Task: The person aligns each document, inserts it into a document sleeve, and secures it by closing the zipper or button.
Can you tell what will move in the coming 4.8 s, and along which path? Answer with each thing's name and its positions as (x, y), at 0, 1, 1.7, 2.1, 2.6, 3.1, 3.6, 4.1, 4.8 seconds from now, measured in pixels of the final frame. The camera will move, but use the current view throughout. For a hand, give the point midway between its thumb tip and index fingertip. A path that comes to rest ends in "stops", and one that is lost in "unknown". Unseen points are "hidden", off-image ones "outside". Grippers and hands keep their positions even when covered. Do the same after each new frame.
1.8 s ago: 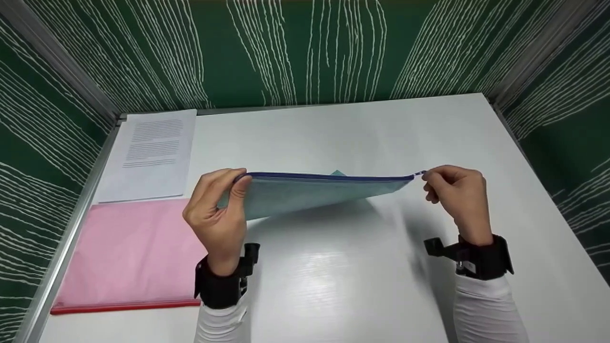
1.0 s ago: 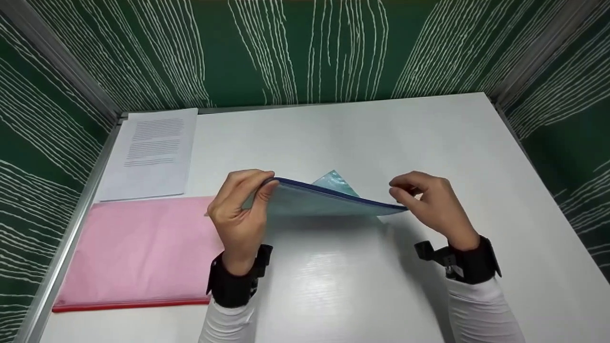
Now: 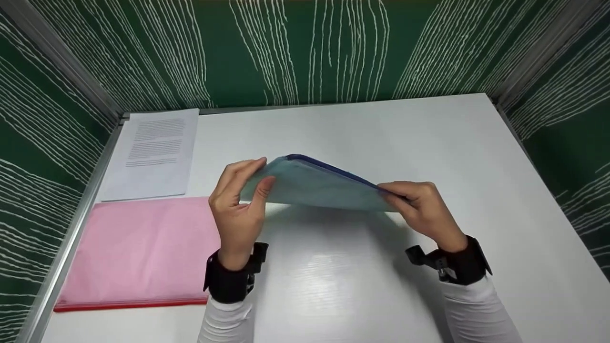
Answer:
teal zipper document sleeve: (319, 187) (357, 183) (395, 172) (402, 173) (386, 180) (373, 173) (366, 167) stops
left hand: (283, 168) (336, 212) (344, 199) (342, 204) (337, 208) (333, 199) (331, 195) (335, 195) (342, 206)
right hand: (392, 192) (420, 169) (446, 156) (460, 153) (449, 149) (433, 152) (423, 162) (431, 182) (431, 200)

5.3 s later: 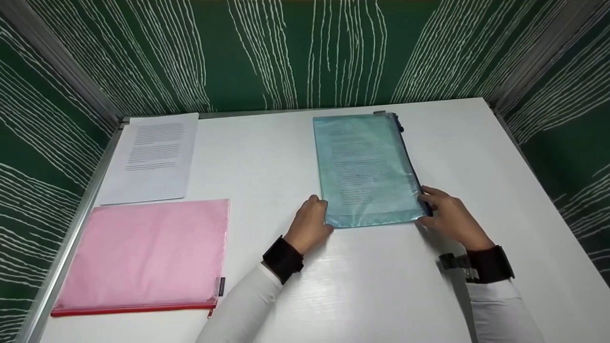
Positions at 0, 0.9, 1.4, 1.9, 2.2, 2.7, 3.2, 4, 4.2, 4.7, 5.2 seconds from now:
pink document sleeve with red zipper: (146, 256) (146, 256) (146, 256) (146, 256) (146, 256) (152, 256) (182, 260) (259, 225) (271, 234) (306, 221) (323, 222)
left hand: (341, 217) (336, 222) (257, 254) (228, 291) (226, 291) (229, 280) (261, 250) (320, 212) (325, 199) (308, 182) (306, 176)
right hand: (429, 207) (424, 209) (359, 201) (281, 235) (255, 255) (243, 266) (259, 245) (321, 187) (325, 206) (345, 203) (363, 178)

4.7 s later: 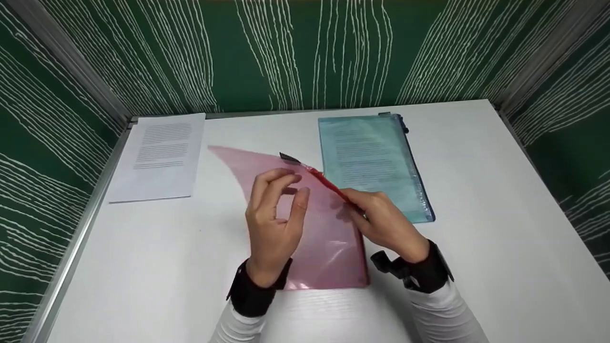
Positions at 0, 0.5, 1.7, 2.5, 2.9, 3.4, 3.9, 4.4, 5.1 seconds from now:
pink document sleeve with red zipper: (313, 219) (329, 220) (335, 233) (348, 234) (347, 235) (345, 235) (344, 235) (341, 232) (335, 231)
left hand: (315, 180) (313, 175) (338, 187) (343, 188) (342, 189) (335, 188) (333, 187) (325, 184) (317, 183)
right hand: (350, 202) (368, 178) (343, 193) (345, 188) (348, 190) (350, 189) stops

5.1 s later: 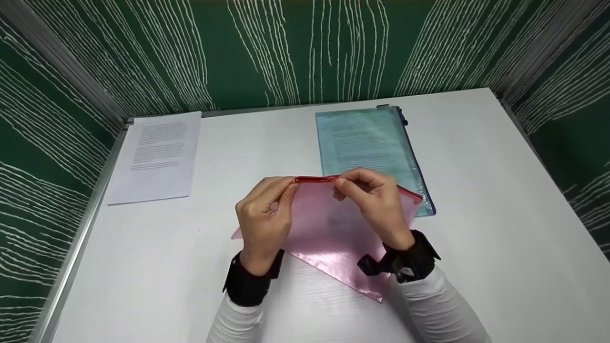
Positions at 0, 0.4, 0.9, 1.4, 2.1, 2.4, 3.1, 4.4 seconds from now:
pink document sleeve with red zipper: (332, 228) (327, 225) (325, 224) (324, 223) (320, 221) (316, 219) (312, 217) (306, 216)
left hand: (311, 179) (305, 177) (300, 177) (297, 176) (291, 175) (284, 174) (277, 172) (263, 171)
right hand: (349, 182) (352, 181) (353, 180) (355, 179) (358, 178) (360, 177) (364, 176) (371, 177)

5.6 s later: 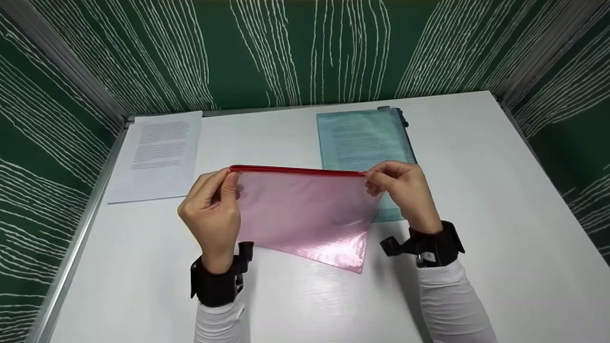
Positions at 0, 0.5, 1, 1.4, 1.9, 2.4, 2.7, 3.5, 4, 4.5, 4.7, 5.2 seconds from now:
pink document sleeve with red zipper: (299, 212) (297, 213) (297, 212) (295, 212) (292, 211) (291, 211) (290, 211) (289, 211) (288, 210) (285, 210) (287, 210) (293, 218)
left hand: (249, 167) (243, 168) (242, 167) (237, 167) (229, 166) (229, 167) (226, 168) (222, 169) (220, 168) (216, 169) (219, 169) (233, 169)
right hand: (379, 175) (382, 175) (385, 175) (389, 174) (393, 173) (394, 174) (397, 173) (401, 173) (404, 172) (406, 171) (407, 172) (408, 177)

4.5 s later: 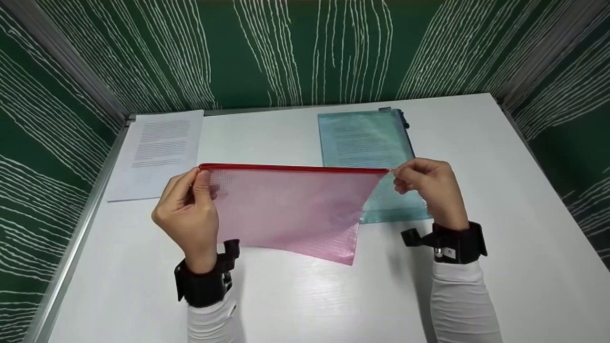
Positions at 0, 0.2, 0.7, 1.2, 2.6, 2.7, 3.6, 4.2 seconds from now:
pink document sleeve with red zipper: (286, 209) (287, 209) (293, 217) (297, 219) (309, 198) (307, 193) (305, 164) (300, 163)
left hand: (217, 165) (220, 165) (234, 166) (251, 166) (239, 153) (235, 154) (247, 159) (262, 172)
right hand: (407, 171) (408, 172) (409, 177) (361, 180) (367, 178) (369, 175) (373, 166) (367, 165)

